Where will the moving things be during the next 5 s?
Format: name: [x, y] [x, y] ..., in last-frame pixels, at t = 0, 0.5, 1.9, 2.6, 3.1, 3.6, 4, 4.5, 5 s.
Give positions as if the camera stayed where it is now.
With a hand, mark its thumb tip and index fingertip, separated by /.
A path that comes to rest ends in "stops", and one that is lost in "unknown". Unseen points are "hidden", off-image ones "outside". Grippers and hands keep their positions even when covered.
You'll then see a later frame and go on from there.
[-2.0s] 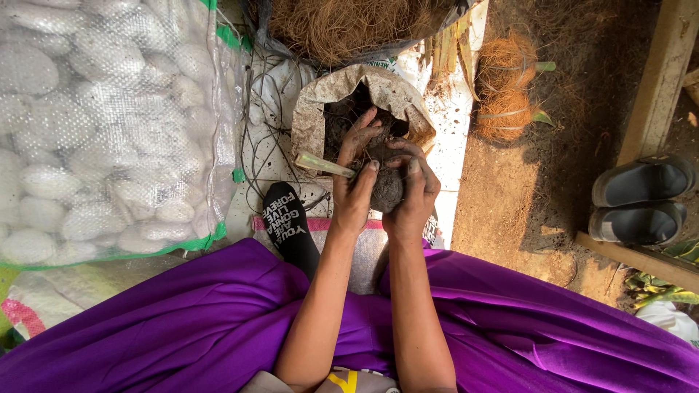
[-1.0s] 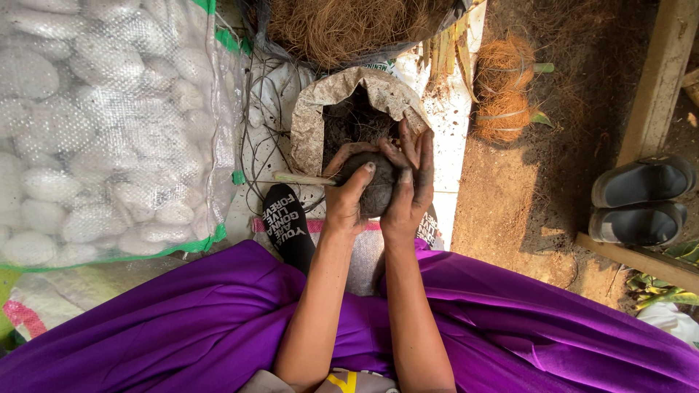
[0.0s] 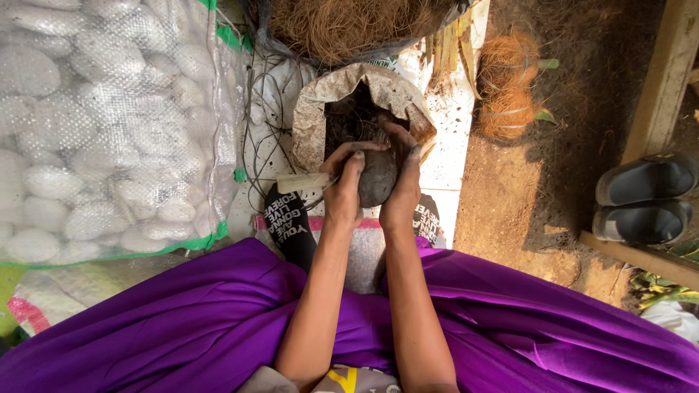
dark soil ball with plant cutting: [376, 179] [390, 188] [388, 192] [382, 189] [385, 183] [394, 178] [389, 180] [399, 176] [380, 175]
left hand: [362, 152]/[378, 148] [380, 170]/[377, 134] [385, 164]/[380, 118] [381, 170]/[395, 157] [377, 152]/[359, 119] [408, 191]/[405, 145] [417, 189]/[392, 127] [388, 157]/[397, 130] [359, 151]/[370, 144]
right hand: [422, 149]/[392, 120] [422, 153]/[378, 148] [398, 163]/[379, 158] [428, 163]/[407, 118] [405, 163]/[392, 153] [455, 154]/[414, 126] [410, 156]/[384, 152] [423, 165]/[415, 141] [431, 166]/[388, 138]

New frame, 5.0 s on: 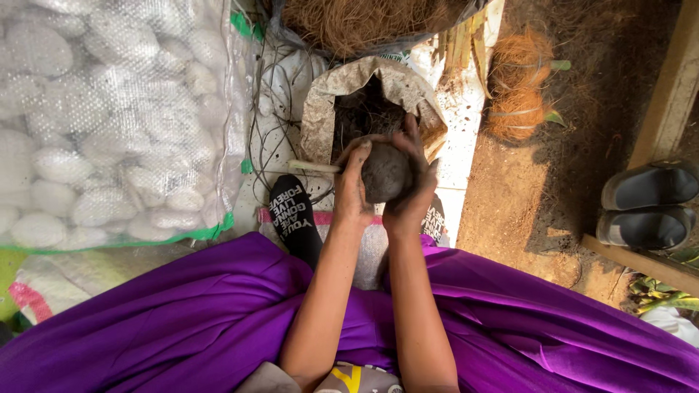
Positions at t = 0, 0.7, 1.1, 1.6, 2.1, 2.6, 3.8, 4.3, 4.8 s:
dark soil ball with plant cutting: [386, 172] [397, 187] [389, 178] [396, 188] [389, 176] [393, 181] [397, 184] [387, 185] [383, 178]
left hand: [366, 148]/[377, 140] [385, 166]/[394, 125] [368, 155]/[388, 147] [399, 173]/[408, 160] [364, 153]/[396, 143] [387, 161]/[370, 118] [403, 187]/[411, 145] [365, 155]/[377, 127] [359, 144]/[375, 137]
right hand: [438, 165]/[396, 136] [421, 149]/[394, 150] [438, 162]/[399, 130] [445, 158]/[390, 133] [430, 162]/[402, 149] [415, 152]/[386, 143] [452, 154]/[412, 126] [374, 189]/[390, 131] [378, 161]/[377, 151]

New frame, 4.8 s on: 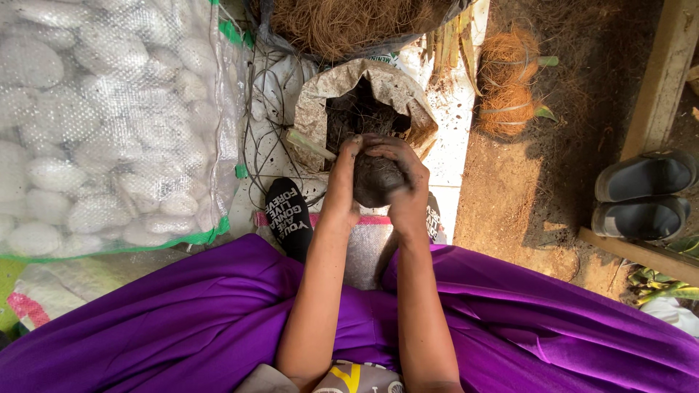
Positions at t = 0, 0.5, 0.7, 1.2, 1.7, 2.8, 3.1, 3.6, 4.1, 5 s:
dark soil ball with plant cutting: [378, 178] [400, 179] [388, 183] [380, 180] [386, 188] [382, 177] [374, 178] [382, 184] [372, 174] [367, 180]
left hand: [353, 145]/[369, 139] [410, 180]/[395, 133] [398, 165]/[368, 115] [373, 158]/[388, 152] [375, 161]/[365, 126] [375, 157]/[358, 119] [369, 151]/[380, 147] [367, 161]/[358, 116] [352, 149]/[364, 141] [352, 145]/[375, 127]
right hand: [371, 162]/[371, 151] [458, 159]/[404, 127] [396, 162]/[382, 155] [402, 149]/[396, 119] [402, 159]/[376, 157] [409, 161]/[390, 148] [400, 161]/[377, 150] [407, 160]/[380, 152] [420, 165]/[380, 129] [381, 169]/[371, 172]

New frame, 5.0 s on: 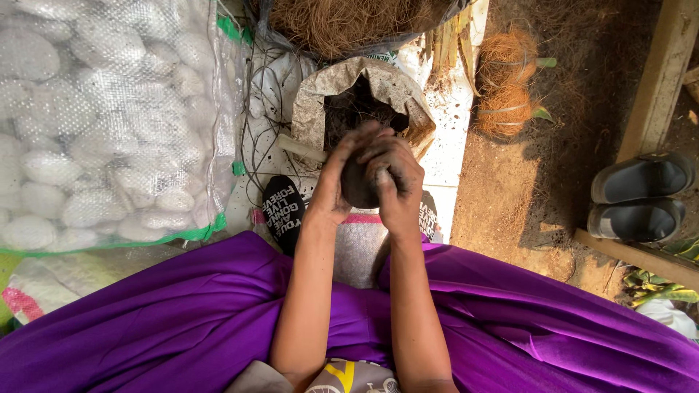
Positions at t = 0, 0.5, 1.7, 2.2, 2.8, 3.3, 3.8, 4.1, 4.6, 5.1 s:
dark soil ball with plant cutting: [365, 179] [389, 181] [381, 175] [381, 180] [385, 180] [369, 176] [374, 174] [380, 174] [379, 170] [376, 187]
left hand: [350, 144]/[374, 126] [384, 163]/[390, 133] [361, 144]/[380, 128] [370, 149]/[365, 115] [375, 160]/[382, 134] [357, 151]/[373, 150] [352, 143]/[376, 135] [370, 157]/[379, 133] [352, 143]/[372, 138] [372, 163]/[362, 116]
right hand: [378, 168]/[369, 171] [421, 149]/[380, 135] [415, 175]/[382, 163] [394, 149]/[379, 147] [420, 155]/[388, 127] [414, 156]/[391, 123] [381, 172]/[374, 152] [455, 155]/[400, 117] [417, 169]/[396, 132] [400, 162]/[371, 146]

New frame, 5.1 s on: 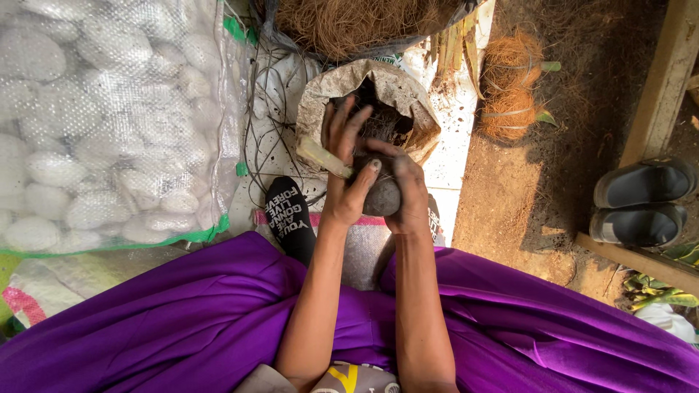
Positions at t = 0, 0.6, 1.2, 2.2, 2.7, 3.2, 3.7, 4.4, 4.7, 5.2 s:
dark soil ball with plant cutting: [379, 189] [373, 174] [379, 183] [377, 189] [376, 180] [382, 179] [355, 166] [327, 171] [320, 174] [347, 185]
left hand: [376, 165]/[366, 118] [381, 156]/[382, 142] [369, 153]/[364, 122] [387, 183]/[393, 166] [361, 146]/[377, 130] [386, 168]/[395, 147] [340, 148]/[352, 128] [323, 139]/[311, 128] [322, 142]/[314, 131] [369, 166]/[354, 133]
right hand: [404, 164]/[374, 148] [417, 144]/[389, 123] [389, 156]/[372, 148] [428, 149]/[388, 125] [386, 166]/[380, 152] [423, 156]/[400, 122] [432, 153]/[408, 125] [361, 129]/[410, 118] [373, 131]/[404, 125] [386, 141]/[404, 126]

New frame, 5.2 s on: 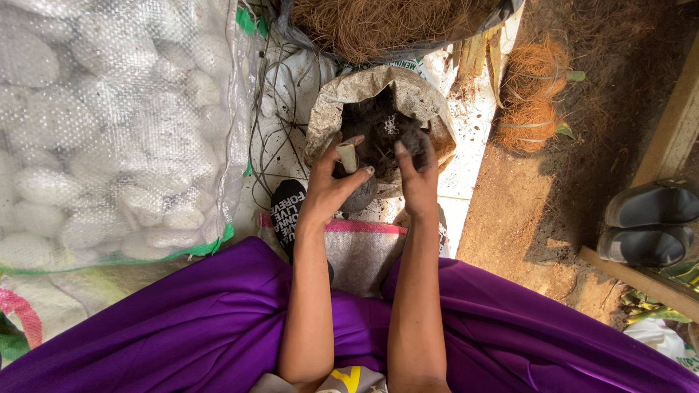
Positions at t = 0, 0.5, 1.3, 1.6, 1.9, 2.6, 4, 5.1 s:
dark soil ball with plant cutting: [353, 186] [358, 170] [383, 178] [382, 179] [381, 181] [381, 183] [367, 186] [354, 177]
left hand: [376, 168]/[363, 132] [364, 129]/[360, 124] [392, 169]/[384, 140] [390, 177]/[391, 145] [389, 183]/[388, 146] [384, 158]/[385, 145] [374, 154]/[376, 153] [349, 142]/[357, 141]
right hand: [395, 142]/[414, 126] [408, 151]/[417, 126] [415, 170]/[397, 145] [399, 178]/[397, 137] [392, 183]/[401, 143] [398, 167]/[397, 143] [412, 150]/[410, 150] [414, 138]/[413, 129]

